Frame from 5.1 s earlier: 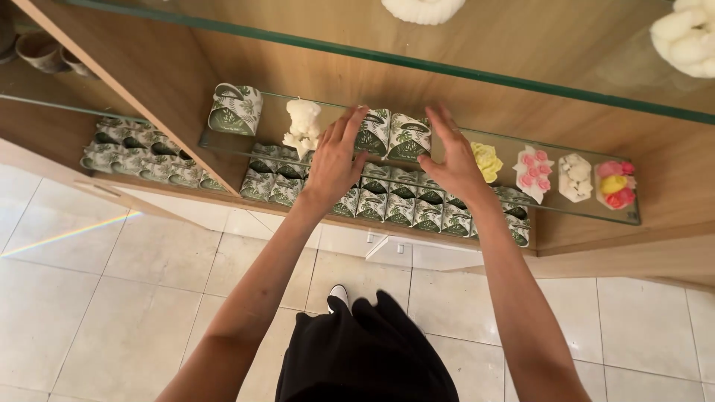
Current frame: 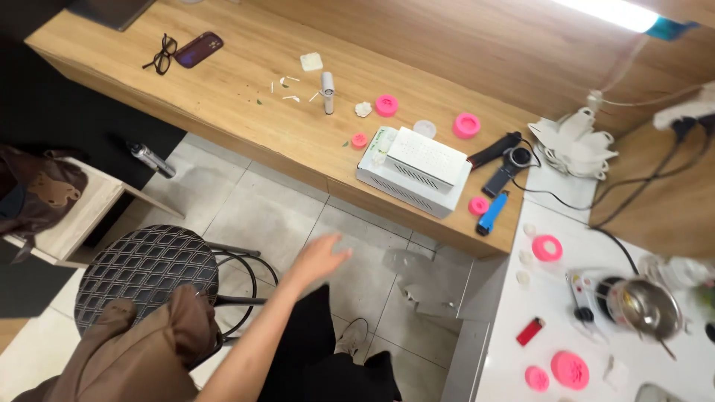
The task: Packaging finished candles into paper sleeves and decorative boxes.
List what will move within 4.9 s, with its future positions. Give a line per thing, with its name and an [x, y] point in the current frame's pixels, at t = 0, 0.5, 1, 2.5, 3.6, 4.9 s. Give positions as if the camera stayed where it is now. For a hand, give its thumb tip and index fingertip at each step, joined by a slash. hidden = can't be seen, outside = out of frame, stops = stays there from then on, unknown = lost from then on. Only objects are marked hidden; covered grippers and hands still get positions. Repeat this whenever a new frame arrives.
bunch of small white and green scraps: [290, 89] [290, 89] [290, 89] [272, 89] [268, 93] [280, 107]
left hand: [348, 251]/[337, 234] [278, 158]/[272, 151] [264, 124]/[262, 116] [291, 123]/[305, 115] [282, 128]/[298, 117] [280, 185]/[294, 186]

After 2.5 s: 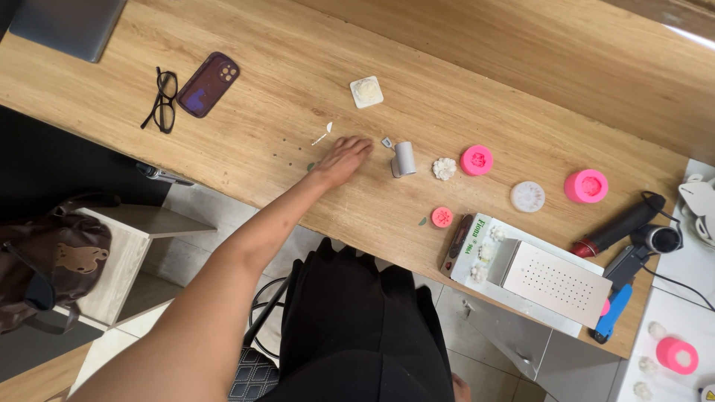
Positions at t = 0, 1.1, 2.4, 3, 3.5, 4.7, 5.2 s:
bunch of small white and green scraps: [327, 138] [325, 154] [343, 165] [353, 199] [344, 229] [448, 305] [548, 366]
left hand: [349, 161]/[368, 146] [339, 174]/[359, 155] [340, 244]/[357, 242] [346, 227]/[371, 233] [354, 223]/[363, 225] [434, 289]/[426, 305] [513, 350]/[503, 353]
right hand: [446, 369]/[444, 368] [441, 311]/[440, 305] [357, 169]/[344, 154] [366, 210]/[358, 194] [367, 245]/[346, 236] [443, 316]/[437, 310] [513, 377]/[515, 365]

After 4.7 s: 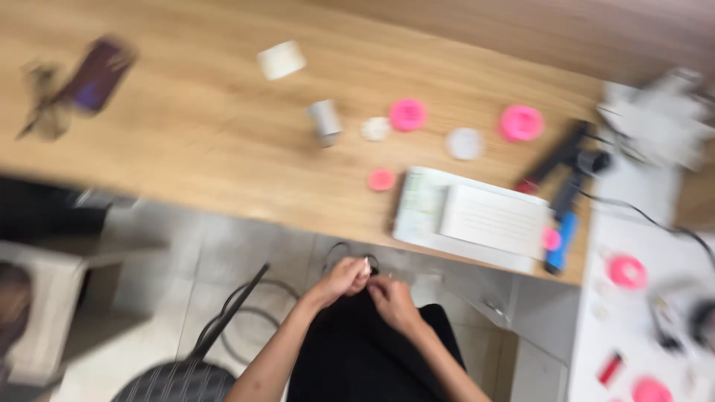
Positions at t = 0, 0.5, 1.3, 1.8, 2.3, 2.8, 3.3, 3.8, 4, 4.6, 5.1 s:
bunch of small white and green scraps: [366, 267] [454, 304] [422, 280] [412, 267] hidden hidden hidden hidden hidden hidden hidden
clear plastic bag: [456, 290] [456, 290] [465, 299] [422, 288] [403, 274] [419, 261] [419, 271] [410, 270] [413, 269] [413, 271] [414, 276]
left hand: [364, 256]/[357, 273] [453, 304]/[444, 309] [420, 277]/[419, 282] [407, 269]/[394, 263] [384, 277]/[388, 260] [384, 265]/[383, 256] [387, 272]/[384, 267] [380, 279]/[379, 273] stops
right hand: [375, 281]/[370, 277] [463, 331]/[465, 320] [446, 330]/[448, 320] [446, 331]/[449, 322] [466, 364]/[469, 352] outside outside outside outside outside outside

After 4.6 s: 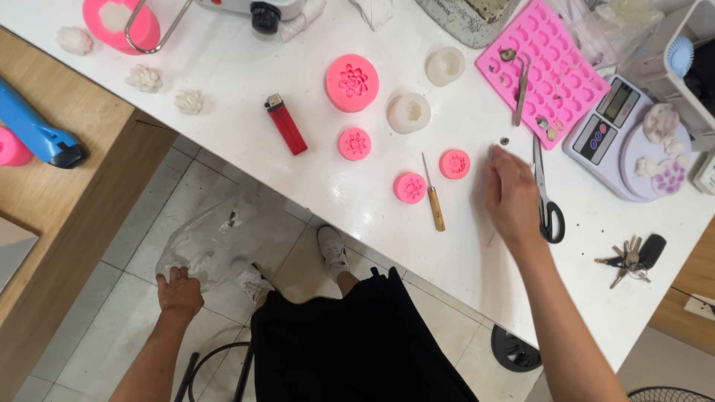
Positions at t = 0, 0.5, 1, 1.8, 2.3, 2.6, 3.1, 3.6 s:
clear plastic bag: [216, 237] [225, 237] [219, 235] [212, 228] [211, 231] [216, 234] [194, 228] [207, 230]
left hand: [191, 299]/[188, 294] [194, 294]/[193, 291] [192, 292]/[189, 289] [191, 287]/[188, 287] [188, 288]/[185, 288] [185, 300]/[178, 301] [173, 303]/[173, 304] [181, 305]/[182, 305]
right hand: [492, 169]/[494, 164] [448, 244]/[449, 237] [469, 233]/[471, 230] [423, 268]/[426, 262] [428, 269]/[434, 274] [311, 267]/[310, 267] [213, 234]/[211, 231] [218, 228]/[221, 228]

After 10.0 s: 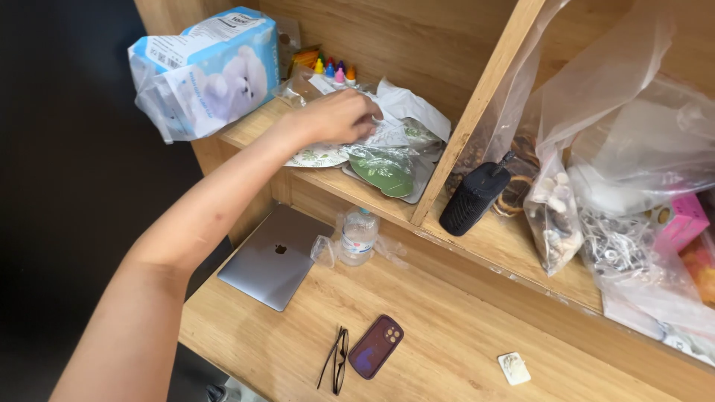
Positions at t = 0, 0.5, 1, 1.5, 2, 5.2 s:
printed white paper slip: [374, 116] [381, 92] [449, 348] outside outside hidden
left hand: [367, 132]/[367, 125] [360, 82]/[363, 79] [450, 361]/[447, 329] outside outside unknown

